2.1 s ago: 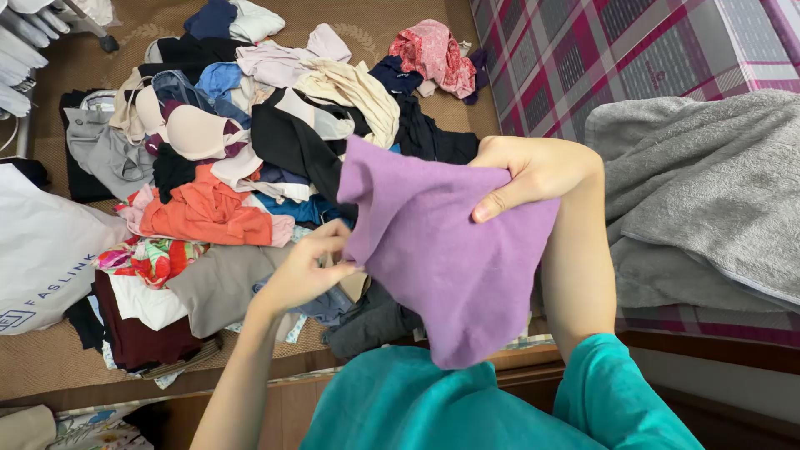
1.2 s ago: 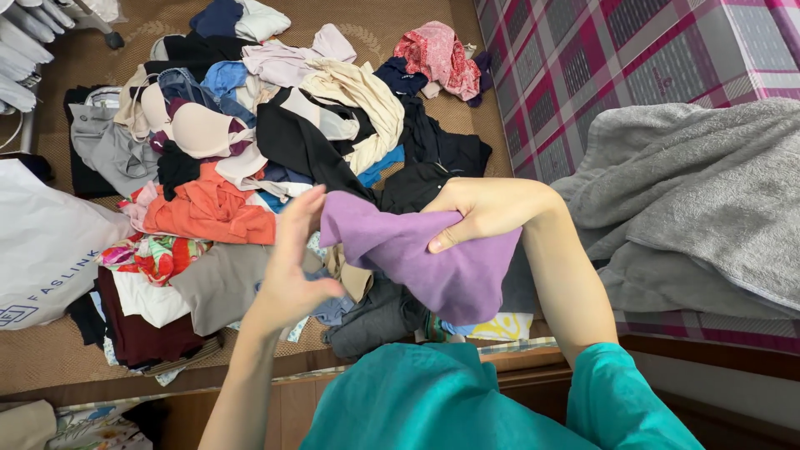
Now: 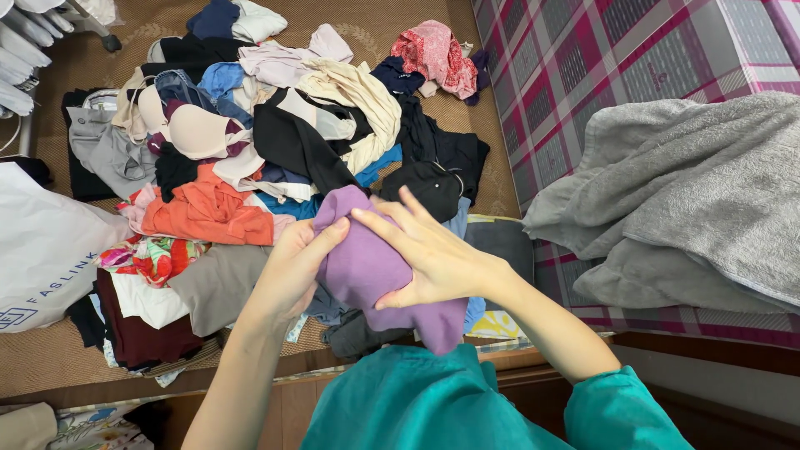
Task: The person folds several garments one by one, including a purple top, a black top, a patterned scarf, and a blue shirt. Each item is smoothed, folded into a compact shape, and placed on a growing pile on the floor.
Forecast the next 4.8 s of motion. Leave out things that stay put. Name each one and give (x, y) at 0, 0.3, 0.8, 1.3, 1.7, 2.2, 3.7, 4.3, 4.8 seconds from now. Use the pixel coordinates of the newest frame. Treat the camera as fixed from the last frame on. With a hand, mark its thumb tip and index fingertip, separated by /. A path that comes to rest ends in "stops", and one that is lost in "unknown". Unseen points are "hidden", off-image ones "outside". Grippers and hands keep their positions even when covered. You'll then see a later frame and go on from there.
purple top: (385, 273) (392, 256) (395, 290) (405, 265) (377, 261) (389, 272) (386, 299) (414, 283) (398, 287)
left hand: (343, 224)/(364, 226) (362, 265)/(356, 212) (358, 247)/(341, 200) (351, 244)/(338, 219) (328, 247)/(351, 228) (302, 227)/(309, 230) (350, 280)/(358, 265) (353, 254)/(354, 234) (349, 245)/(355, 214)
right hand: (381, 311)/(356, 210) (388, 275)/(362, 192) (398, 299)/(366, 224) (403, 214)/(385, 217) (381, 213)/(381, 193) (408, 212)/(389, 196) (395, 249)/(390, 211) (429, 221)/(394, 232) (409, 236)/(392, 236)

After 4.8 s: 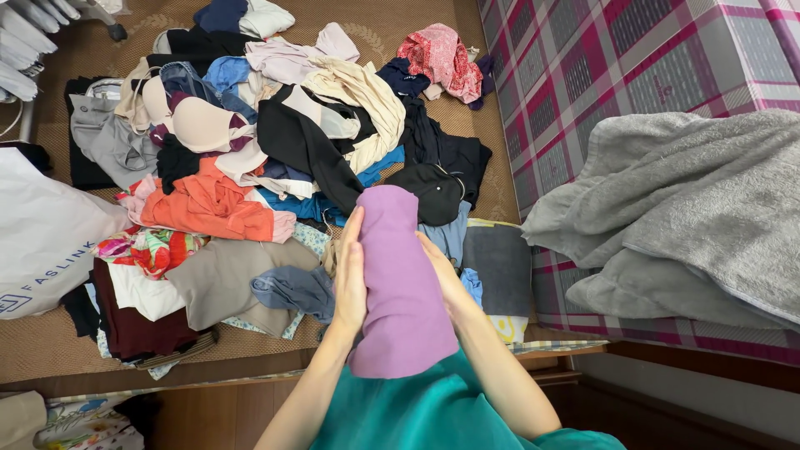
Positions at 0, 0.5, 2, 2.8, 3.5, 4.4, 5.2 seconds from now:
purple top: (400, 285) (405, 289) (421, 229) (388, 306) (360, 284) (357, 270) (343, 272)
black garment with beige stripe: (428, 194) (428, 194) (428, 194) (428, 194) (428, 194) (397, 175) (392, 167)
left hand: (355, 241)/(361, 210) (352, 241)/(364, 225) (297, 241)/(292, 224) (380, 314)/(392, 308) (354, 321)/(351, 293) (351, 322)/(356, 314) (353, 300)/(360, 293)
right hand: (413, 236)/(396, 235) (395, 256)/(385, 234) (444, 235)/(444, 209) (413, 296)/(399, 292) (407, 302)/(399, 299) (413, 253)/(412, 244) (397, 246)/(397, 247)

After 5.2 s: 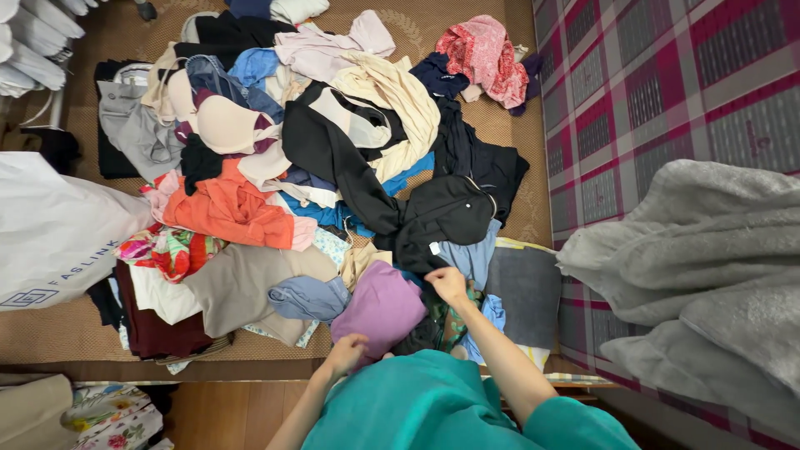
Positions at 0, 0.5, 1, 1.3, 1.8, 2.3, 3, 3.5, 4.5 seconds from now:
black garment with beige stripe: (435, 222) (424, 270) (416, 308) (445, 319) (456, 305) (471, 372) (452, 382) (416, 356) (477, 395)
left hand: (375, 335)/(382, 326) (381, 290)/(393, 286) (408, 360)/(421, 339) (423, 403)/(434, 369) (407, 326)/(390, 263) (412, 375)/(426, 352) (391, 342)/(393, 355) (384, 332)/(375, 342) (434, 388)/(453, 344)
right hand: (424, 273)/(423, 273) (371, 373)/(365, 376) (457, 309)/(432, 311) (483, 279)/(460, 275) (502, 328)/(476, 284) (517, 410)/(474, 313) (530, 410)/(507, 379) (485, 409)/(464, 348) (542, 391)/(523, 330)

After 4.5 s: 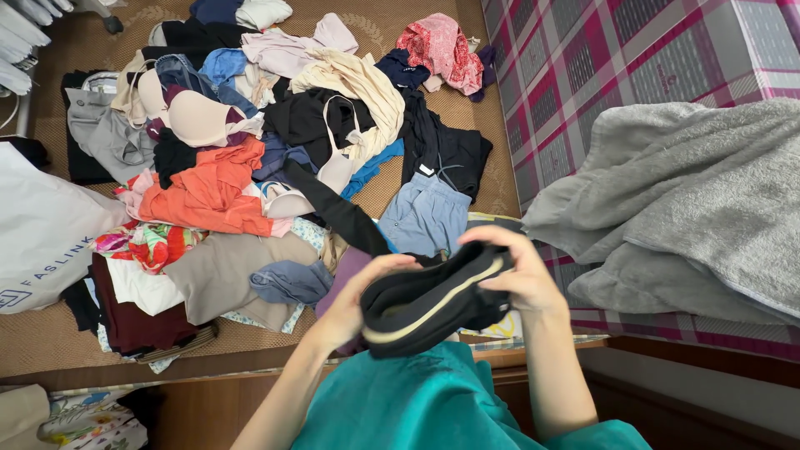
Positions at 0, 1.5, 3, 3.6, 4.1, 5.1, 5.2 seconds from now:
black garment with beige stripe: (431, 300) (575, 220) (396, 226) (382, 248) (389, 210) (378, 203) (357, 192)
left hand: (396, 303)/(410, 266) (334, 253)/(353, 240) (344, 236)/(317, 178) (352, 219)/(354, 200) (326, 198)/(323, 169) (309, 170)/(300, 144) (290, 163)/(283, 130)
right hand: (484, 288)/(466, 243) (732, 250)/(725, 186) (461, 200)/(447, 190) (447, 231)/(432, 219) (468, 185)/(457, 180) (454, 220)/(488, 168) (442, 264)/(445, 218)

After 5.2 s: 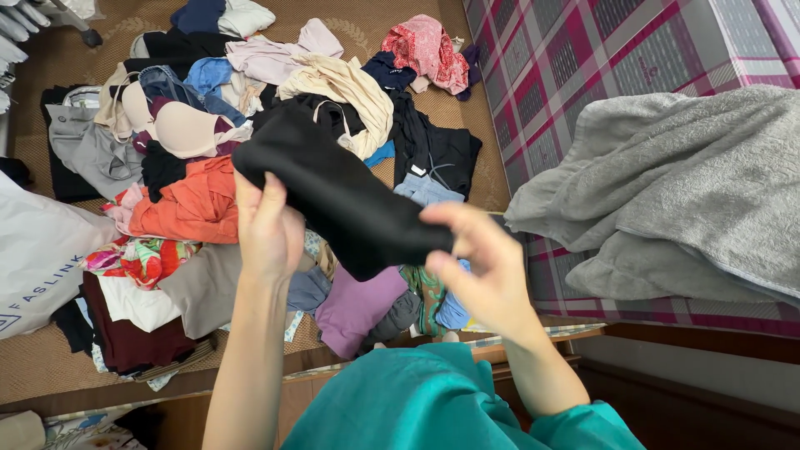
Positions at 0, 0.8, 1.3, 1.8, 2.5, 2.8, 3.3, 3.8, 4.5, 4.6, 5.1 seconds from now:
black garment with beige stripe: (344, 198) (342, 313) (380, 222) (378, 230) (409, 236) (413, 248) (383, 286) (392, 300) (405, 289) (397, 286) (390, 294)
left hand: (276, 173)/(267, 141) (336, 239)/(379, 229) (340, 246)/(332, 214) (308, 229)/(277, 181) (370, 273)/(362, 234) (374, 275)/(369, 246) (385, 285)/(373, 260) (376, 271)/(364, 238) (371, 257)/(353, 210) (365, 250)/(341, 205) (382, 257)/(341, 189)
right hand: (432, 263)/(432, 217) (379, 289)/(367, 261) (429, 212)/(431, 188) (429, 206)/(431, 183) (431, 210)/(468, 147) (435, 209)/(467, 144) (401, 303)/(376, 222) (406, 296)/(391, 281) (407, 255)/(393, 239) (407, 252)/(396, 217) (399, 290)/(383, 247)

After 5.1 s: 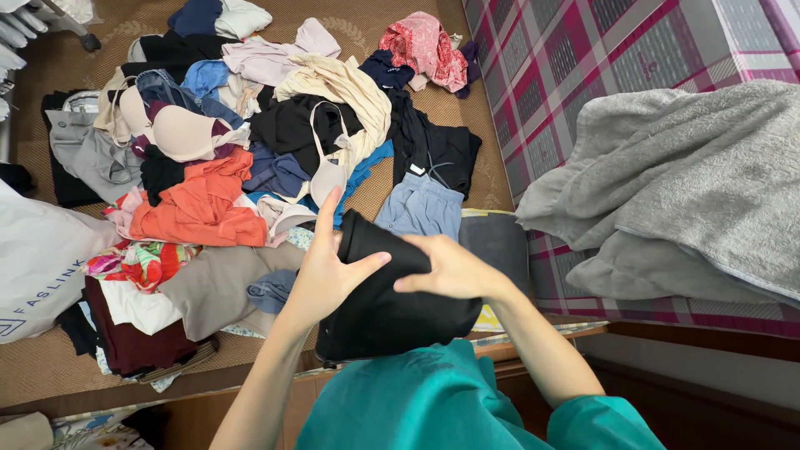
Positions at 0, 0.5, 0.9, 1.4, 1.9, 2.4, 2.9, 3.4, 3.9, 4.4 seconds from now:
black garment with beige stripe: (390, 294) (409, 257) (394, 290) (373, 311) (384, 320) (453, 299) (460, 286) (370, 301) (361, 304) (354, 310)
left hand: (382, 257)/(341, 188) (373, 264)/(347, 229) (347, 259)/(333, 245) (337, 271)/(340, 256) (372, 283)/(364, 270) (376, 301)/(377, 289) (355, 304)/(359, 302) (334, 283)/(346, 281) (367, 306)/(348, 296) (352, 314)/(338, 303)
right hand: (399, 290)/(383, 246) (438, 217)/(425, 215) (413, 243)/(384, 259) (386, 282)/(381, 276) (399, 300)/(399, 289) (476, 288)/(468, 291) (480, 281)/(483, 276) (389, 295)/(381, 285) (370, 299)/(374, 292) (355, 300)/(359, 292)

